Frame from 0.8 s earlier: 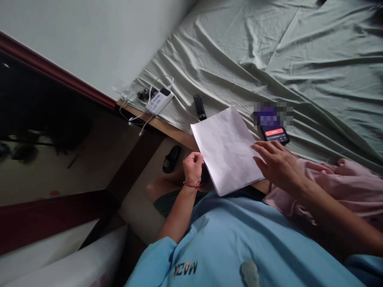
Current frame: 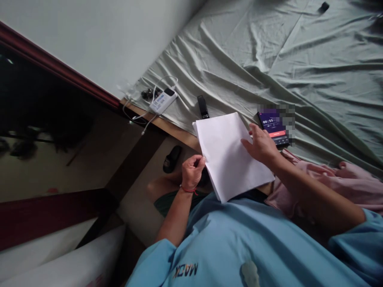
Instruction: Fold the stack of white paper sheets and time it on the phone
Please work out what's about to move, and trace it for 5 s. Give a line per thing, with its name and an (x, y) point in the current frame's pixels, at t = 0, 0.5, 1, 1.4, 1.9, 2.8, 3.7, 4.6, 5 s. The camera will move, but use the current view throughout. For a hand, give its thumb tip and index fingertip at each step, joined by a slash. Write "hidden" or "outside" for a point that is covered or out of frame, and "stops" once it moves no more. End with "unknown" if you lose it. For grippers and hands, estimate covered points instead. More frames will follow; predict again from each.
stack of white paper sheets: (233, 156) (231, 154) (235, 152) (235, 151) (236, 149) (237, 153) (234, 151) (232, 153) (232, 156)
left hand: (205, 158)/(205, 161) (203, 156)/(203, 159) (206, 154)/(205, 157) (207, 155)/(203, 158) (205, 144)/(205, 142) (207, 134)/(204, 136) (215, 141)/(212, 137) (216, 142)/(213, 139) (214, 146)/(212, 143)
right hand: (243, 140)/(248, 125) (243, 137)/(241, 141) (247, 136)/(245, 137) (254, 132)/(249, 135) (250, 133)/(249, 137) (249, 128)/(252, 130) (251, 124)/(245, 125) (250, 123)/(251, 126) (248, 124)/(246, 127)

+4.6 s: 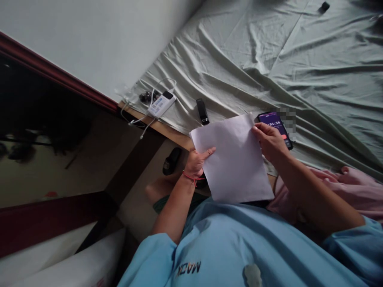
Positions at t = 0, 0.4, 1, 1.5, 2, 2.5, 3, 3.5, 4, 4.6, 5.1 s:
stack of white paper sheets: (232, 159) (233, 162) (232, 161) (236, 166) (237, 167) (230, 156) (233, 156) (238, 153) (238, 149) (238, 148) (227, 149)
left hand: (216, 148)/(213, 144) (214, 152)/(212, 148) (204, 147)/(208, 147) (210, 147)/(212, 143) (205, 146)/(209, 145) (196, 142)/(202, 141) (198, 134)/(201, 137) (202, 129)/(202, 134) (199, 125)/(200, 124) (200, 128)/(209, 114) unknown
right hand: (251, 128)/(251, 131) (249, 130)/(246, 132) (248, 131)/(243, 128) (211, 134)/(202, 133) (209, 134)/(202, 133) (250, 139)/(247, 133) (248, 142)/(250, 150) (251, 137)/(254, 144) (251, 133)/(254, 141) (251, 134)/(253, 141) (251, 140)/(248, 147)

